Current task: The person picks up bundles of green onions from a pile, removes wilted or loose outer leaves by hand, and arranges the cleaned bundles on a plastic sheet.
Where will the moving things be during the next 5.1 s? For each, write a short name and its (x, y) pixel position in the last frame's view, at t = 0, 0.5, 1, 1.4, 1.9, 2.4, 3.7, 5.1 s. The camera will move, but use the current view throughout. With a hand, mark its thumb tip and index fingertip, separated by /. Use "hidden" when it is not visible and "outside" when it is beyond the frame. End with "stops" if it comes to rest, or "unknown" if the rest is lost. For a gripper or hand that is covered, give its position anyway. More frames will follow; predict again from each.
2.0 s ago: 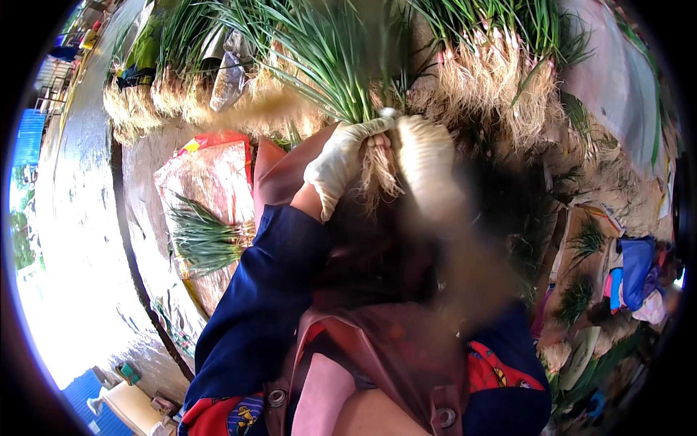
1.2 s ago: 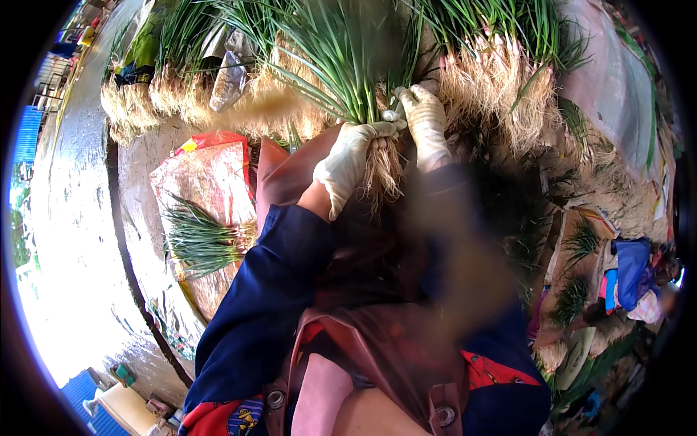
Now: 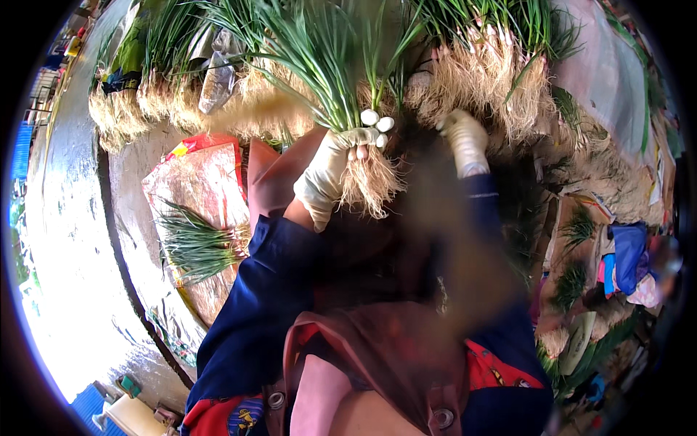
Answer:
bunch of green onions: (342, 100) (345, 97) (357, 94) (339, 73) (356, 75) (347, 82) (346, 78) (352, 86)
left hand: (368, 132)/(372, 118) (374, 125)/(384, 116) (393, 129)/(405, 127) (365, 97)/(381, 82) (391, 98)/(401, 84) (375, 109)/(392, 99) (376, 99)/(396, 92) (370, 105)/(385, 100)
right hand: (442, 115)/(442, 119) (418, 107)/(404, 110) (405, 101)/(409, 98) (438, 82)/(461, 86) (419, 93)/(422, 79) (398, 91)/(398, 89) (422, 91)/(425, 90) (422, 108)/(436, 118)

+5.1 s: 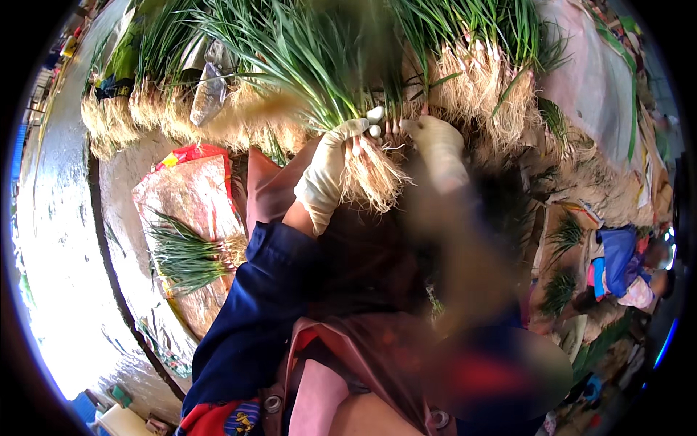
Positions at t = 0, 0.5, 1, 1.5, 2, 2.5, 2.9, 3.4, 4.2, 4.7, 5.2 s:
bunch of green onions: (338, 104) (338, 103) (330, 107) (342, 109) (350, 112) (349, 108) (342, 112) (340, 117) (337, 117) (338, 117) (325, 119)
left hand: (355, 123)/(369, 117) (367, 124)/(380, 112) (356, 123)/(371, 114) (378, 130)/(388, 128) (380, 143)/(392, 138) (362, 132)/(384, 126) (357, 134)/(383, 127) (365, 143)/(380, 134) (368, 140)/(376, 142) (363, 141)/(374, 130) (356, 138)/(367, 127)
right hand: (406, 123)/(420, 132) (410, 130)/(409, 129) (447, 167)/(453, 166) (383, 115)/(380, 113) (421, 99)/(422, 106) (393, 112)/(366, 112) (389, 113)/(371, 101) (443, 150)/(449, 145) (369, 122)/(363, 124) (417, 101)/(415, 107) (375, 118)/(381, 115)

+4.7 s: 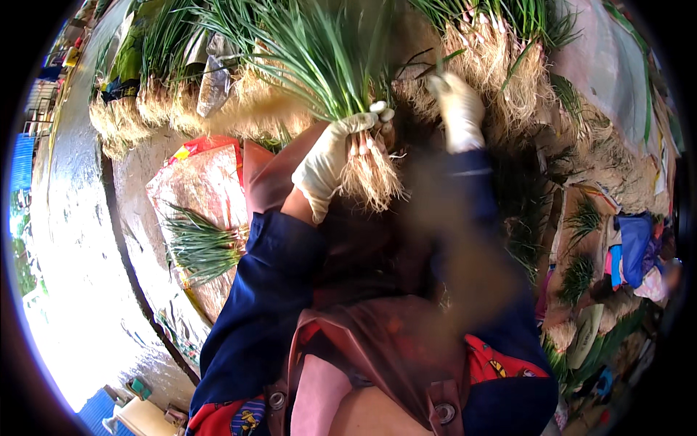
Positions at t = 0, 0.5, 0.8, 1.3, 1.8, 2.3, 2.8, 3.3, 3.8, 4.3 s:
bunch of green onions: (346, 96) (333, 98) (356, 99) (347, 95) (359, 91) (370, 75) (354, 84) (359, 86) (355, 93) (355, 91)
left hand: (373, 119)/(385, 108) (365, 116)/(378, 105) (390, 129)/(395, 116) (374, 112)/(399, 109) (385, 117)/(404, 110) (397, 103)/(411, 91) (383, 109)/(406, 92) (386, 114)/(409, 100) (369, 122)/(396, 108) (376, 120)/(399, 107)
right hand: (430, 79)/(429, 85) (388, 97)/(395, 94) (392, 96)/(392, 98) (405, 100)/(386, 80) (412, 104)/(407, 103) (497, 50)/(503, 52) (434, 76)/(436, 90) (406, 78)/(409, 83) (446, 148)/(457, 148) (400, 76)/(390, 79)

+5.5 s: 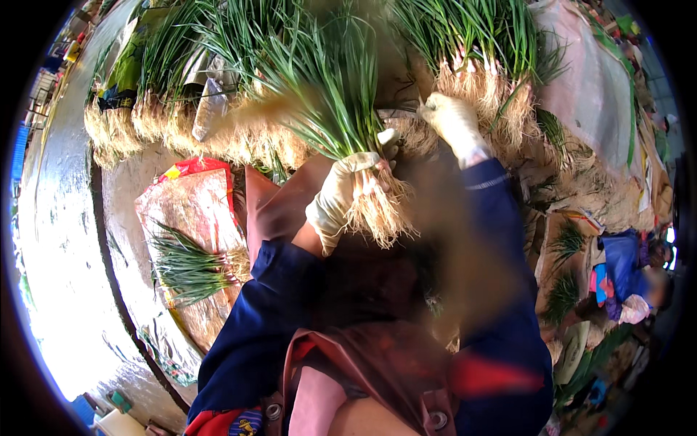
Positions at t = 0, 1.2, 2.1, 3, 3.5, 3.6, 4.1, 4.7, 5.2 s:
left hand: (371, 156)/(389, 136) (366, 164)/(391, 144) (360, 159)/(382, 143) (377, 156)/(398, 135) (357, 166)/(379, 139) (352, 161)/(379, 140) (368, 154)/(386, 147) (367, 159)/(391, 141) (360, 164)/(386, 148)
right hand: (423, 112)/(429, 112) (443, 111)/(444, 105) (443, 57)/(443, 58) (397, 112)/(389, 113) (446, 152)/(447, 153) (447, 138)/(455, 140) (414, 145)/(424, 143) (410, 115)/(403, 117) (407, 52)/(409, 49)

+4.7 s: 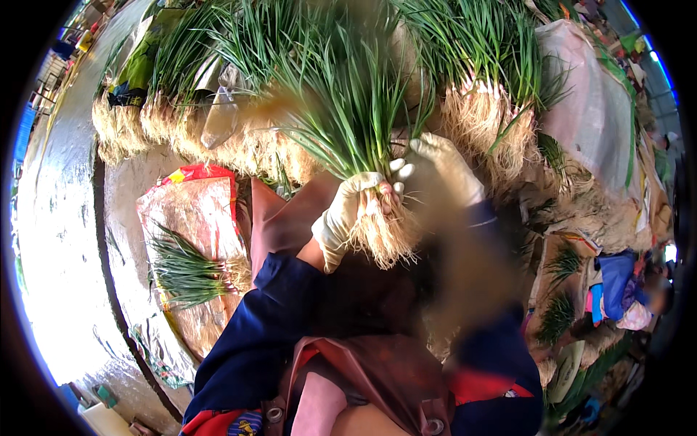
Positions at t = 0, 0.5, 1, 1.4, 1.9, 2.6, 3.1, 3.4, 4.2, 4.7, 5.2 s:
bunch of green onions: (359, 148) (358, 143) (347, 148) (339, 149) (351, 146) (365, 149) (363, 151) (356, 154) (363, 156) (367, 159) (359, 163)
left hand: (376, 178)/(399, 162) (369, 183)/(395, 169) (362, 189)/(386, 174) (345, 181)/(365, 153) (362, 175)/(387, 152) (382, 178)/(401, 168) (385, 180)/(401, 167) (357, 185)/(379, 166) (369, 186)/(397, 162) (382, 189)/(402, 176) (371, 195)/(396, 183)
right hand: (418, 137)/(411, 139) (419, 76)/(421, 73) (406, 75)/(402, 80) (476, 164)/(483, 158) (440, 92)/(442, 101) (440, 124)/(441, 125) (403, 152)/(407, 150) (471, 141)/(476, 137) (418, 138)/(421, 127) (402, 143)/(396, 142) (466, 154)/(472, 162)

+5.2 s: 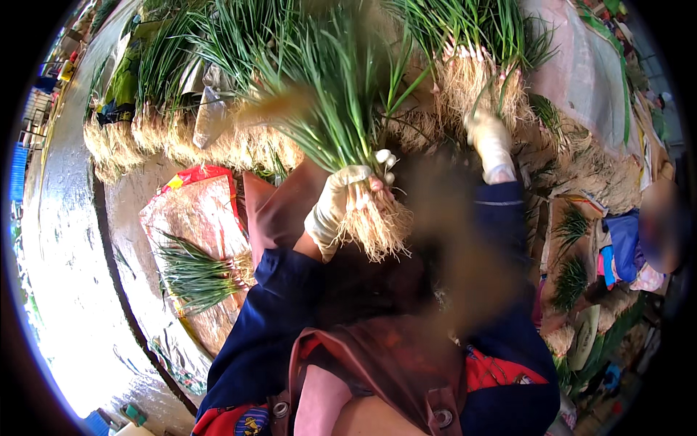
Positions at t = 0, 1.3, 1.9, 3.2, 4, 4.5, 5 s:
bunch of green onions: (345, 140) (357, 135) (350, 143) (365, 133) (386, 142) (398, 156) (370, 187)
left hand: (361, 169)/(386, 155) (371, 163)/(397, 149) (361, 170)/(387, 152) (393, 166)/(401, 164) (423, 177)/(429, 168) (435, 200)/(446, 185) (343, 256)/(352, 251)
right hand: (455, 120)/(462, 128) (388, 131)/(400, 121) (453, 126)/(461, 136) (409, 155)/(416, 157) (433, 197)/(430, 180) (481, 194)/(453, 187) (586, 138)/(582, 137)

